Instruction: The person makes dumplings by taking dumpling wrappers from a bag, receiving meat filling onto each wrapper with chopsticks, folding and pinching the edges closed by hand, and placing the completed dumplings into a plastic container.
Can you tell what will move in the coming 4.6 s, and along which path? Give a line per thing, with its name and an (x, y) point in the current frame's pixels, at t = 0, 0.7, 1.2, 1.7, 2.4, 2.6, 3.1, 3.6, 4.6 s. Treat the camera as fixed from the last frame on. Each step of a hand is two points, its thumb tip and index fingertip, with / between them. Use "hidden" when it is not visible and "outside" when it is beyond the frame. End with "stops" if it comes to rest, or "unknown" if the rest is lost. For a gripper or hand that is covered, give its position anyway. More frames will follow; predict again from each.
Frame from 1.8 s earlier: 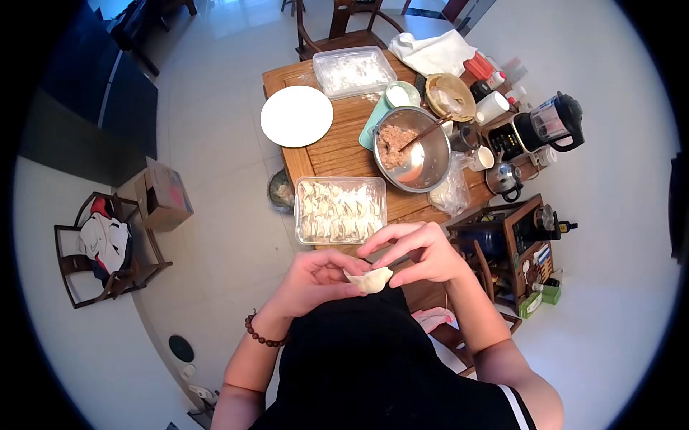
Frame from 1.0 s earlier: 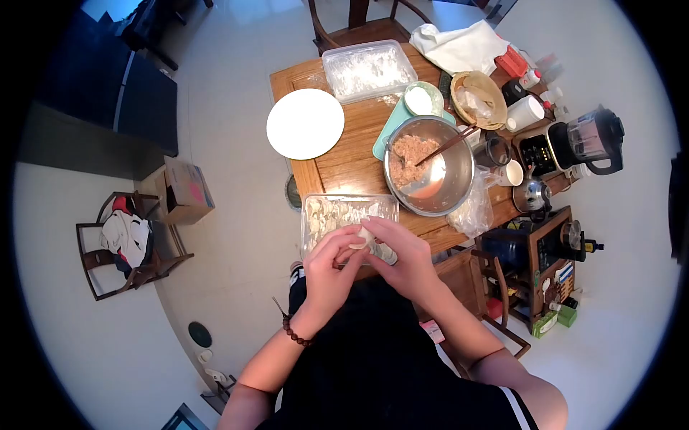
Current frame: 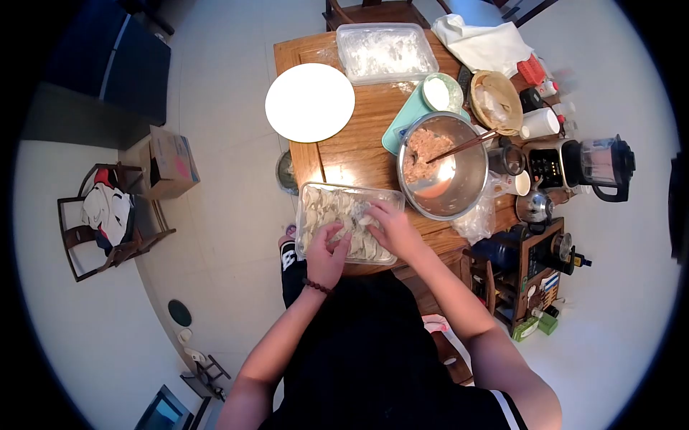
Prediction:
folded dumpling: (368, 218) (358, 202) (358, 201) (378, 215) hidden hidden hidden hidden hidden
clear plastic bag of wrappers: (477, 218) (477, 218) (477, 218) (477, 218) (477, 218) (480, 210) (477, 207) (481, 211) (502, 187)
left hand: (349, 236)/(341, 226) (338, 239)/(332, 230) (337, 241)/(331, 232) (337, 247)/(333, 239) (444, 261)/(443, 252) (473, 237)/(471, 230) (492, 213)/(488, 207) (490, 210)/(487, 205) (518, 201)/(516, 201)
right hand: (372, 227)/(368, 212) (364, 210)/(357, 201) (363, 210)/(357, 204) (386, 244)/(381, 228) (497, 253)/(499, 249) (496, 221)/(497, 216) (486, 206)/(489, 196) (486, 200)/(483, 190) (532, 208)/(529, 202)

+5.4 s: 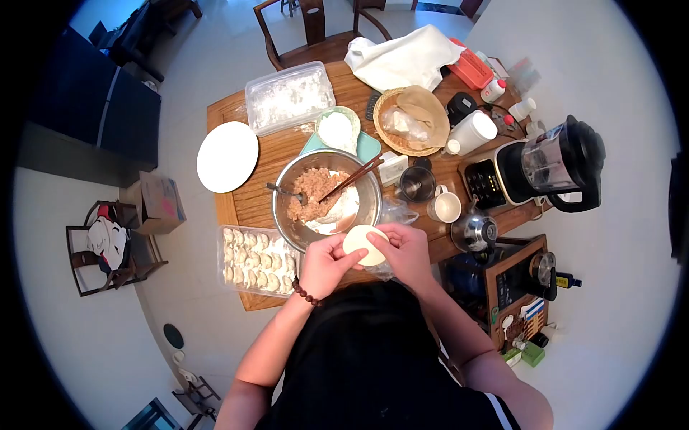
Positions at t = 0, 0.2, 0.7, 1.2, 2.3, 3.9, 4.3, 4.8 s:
round dumpling wrapper: (365, 245) (351, 238) (336, 244) (287, 250) (263, 229) hidden (261, 235) (275, 224)
pair of dark wooden chopsticks: (351, 178) (351, 178) (351, 178) (351, 178) (355, 176) (357, 186) (363, 186) (361, 193)
left hand: (364, 250)/(363, 241) (347, 240)/(346, 229) (323, 245)/(330, 241) (257, 227)/(300, 222) (236, 208)/(266, 199) unknown
right hand: (372, 234)/(371, 230) (364, 237)/(363, 231) (341, 240)/(341, 234) (326, 208)/(331, 198) (355, 160)/(354, 170) (359, 169)/(357, 181) (369, 169)/(366, 179) (375, 169)/(368, 182)

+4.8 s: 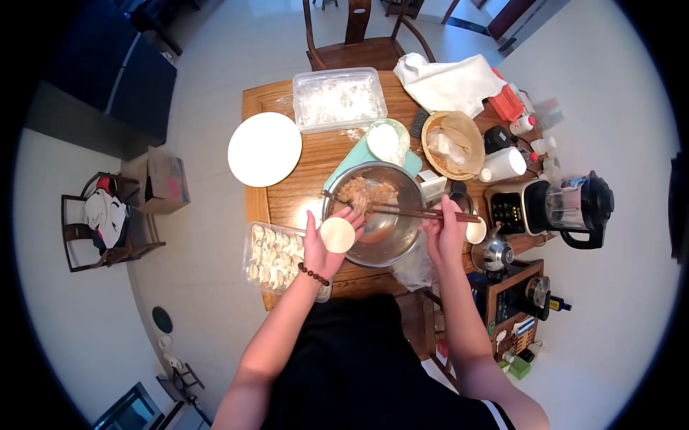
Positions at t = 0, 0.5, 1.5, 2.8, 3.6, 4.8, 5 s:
round dumpling wrapper: (337, 234) (337, 240) (336, 247) (329, 254) (333, 248) stops
pair of dark wooden chopsticks: (420, 213) (412, 250) (411, 286) (391, 309) (410, 213) (406, 213) (411, 214)
right hand: (447, 198)/(440, 208) (429, 234)/(428, 248) (421, 291)/(426, 289) (407, 318)/(410, 311) (421, 205)/(416, 213) (418, 204)/(411, 214) (429, 207)/(421, 216)

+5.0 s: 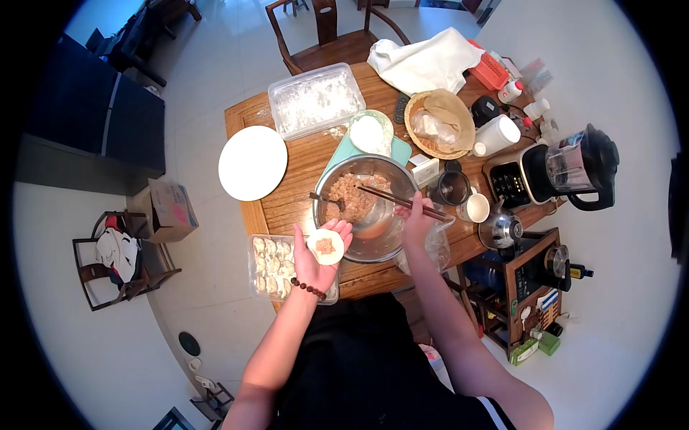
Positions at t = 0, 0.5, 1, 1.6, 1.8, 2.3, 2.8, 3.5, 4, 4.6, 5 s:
pair of dark wooden chopsticks: (403, 202) (401, 202) (400, 199) (405, 224) (400, 238) (398, 260) (383, 285) (401, 253) (398, 257) (403, 248) (426, 207)
left hand: (294, 224)/(335, 220) (297, 226)/(336, 222) (293, 227)/(333, 223) (297, 213)/(336, 207) (294, 212)/(335, 205) (285, 217)/(328, 209) (286, 220)/(325, 214) (286, 221)/(329, 217) stops
right hand: (420, 193)/(413, 202) (409, 194)/(407, 203) (412, 189)/(408, 200) (436, 208)/(429, 220) (422, 222)/(418, 233) (418, 250)/(418, 261) (393, 290)/(395, 287) (440, 237)/(427, 248) (436, 241)/(427, 251) (451, 228)/(435, 240) (461, 199)/(448, 208)

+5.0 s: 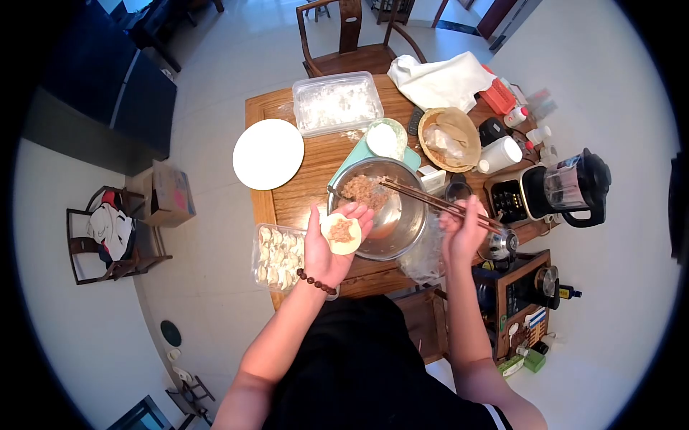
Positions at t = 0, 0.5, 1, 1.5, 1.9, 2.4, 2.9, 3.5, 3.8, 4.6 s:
round dumpling wrapper: (341, 233) (338, 230) (351, 227) (347, 228) (351, 232) (354, 234) (353, 232) (355, 236) (357, 236) (354, 230)
pair of dark wooden chopsticks: (441, 204) (418, 202) (416, 232) (433, 245) (433, 251) (444, 250) (448, 241) (439, 244) (437, 255) (459, 230)
left hand: (313, 204)/(355, 205) (310, 204)/(349, 204) (318, 197)/(365, 199) (312, 198)/(362, 195) (317, 198)/(368, 198) (321, 198)/(374, 202) (323, 195)/(376, 204) (330, 199)/(380, 207) (332, 202)/(379, 206) (315, 203)/(366, 195)
right hand: (473, 199)/(461, 207) (430, 190)/(425, 200) (445, 208)/(438, 221) (465, 241)/(456, 243) (457, 250)/(450, 252) (489, 232)/(474, 243) (486, 216)/(477, 228) (462, 230)/(457, 240) (459, 240)/(454, 248) (496, 208)/(486, 221)

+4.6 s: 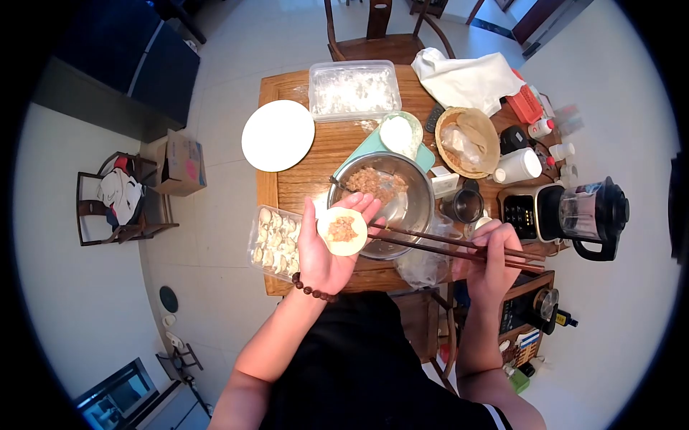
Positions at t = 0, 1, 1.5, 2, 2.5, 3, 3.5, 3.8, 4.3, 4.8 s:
round dumpling wrapper: (342, 231) (332, 228) (320, 236) (325, 236) (327, 237) (334, 240) (306, 260) (252, 287) (189, 316) (167, 323)
pair of dark wooden chopsticks: (456, 247) (405, 215) (380, 216) (390, 193) (404, 185) (409, 188) stops
left hand: (305, 198)/(360, 196) (301, 199)/(346, 198) (286, 209)/(331, 206) (292, 208)/(336, 207) (293, 208)/(339, 209) (299, 208)/(348, 208) (291, 234)/(330, 220) (240, 261)/(280, 251) (181, 292)/(211, 286) (158, 292)/(178, 294)
right hand: (499, 234)/(485, 245) (407, 206)/(409, 211) (378, 211)/(385, 214) (382, 186)/(388, 190) (421, 156)/(428, 161) (430, 171)/(443, 162) (343, 279)/(335, 259) (282, 314)/(258, 304) (206, 336)/(180, 313) (174, 343)/(155, 322)

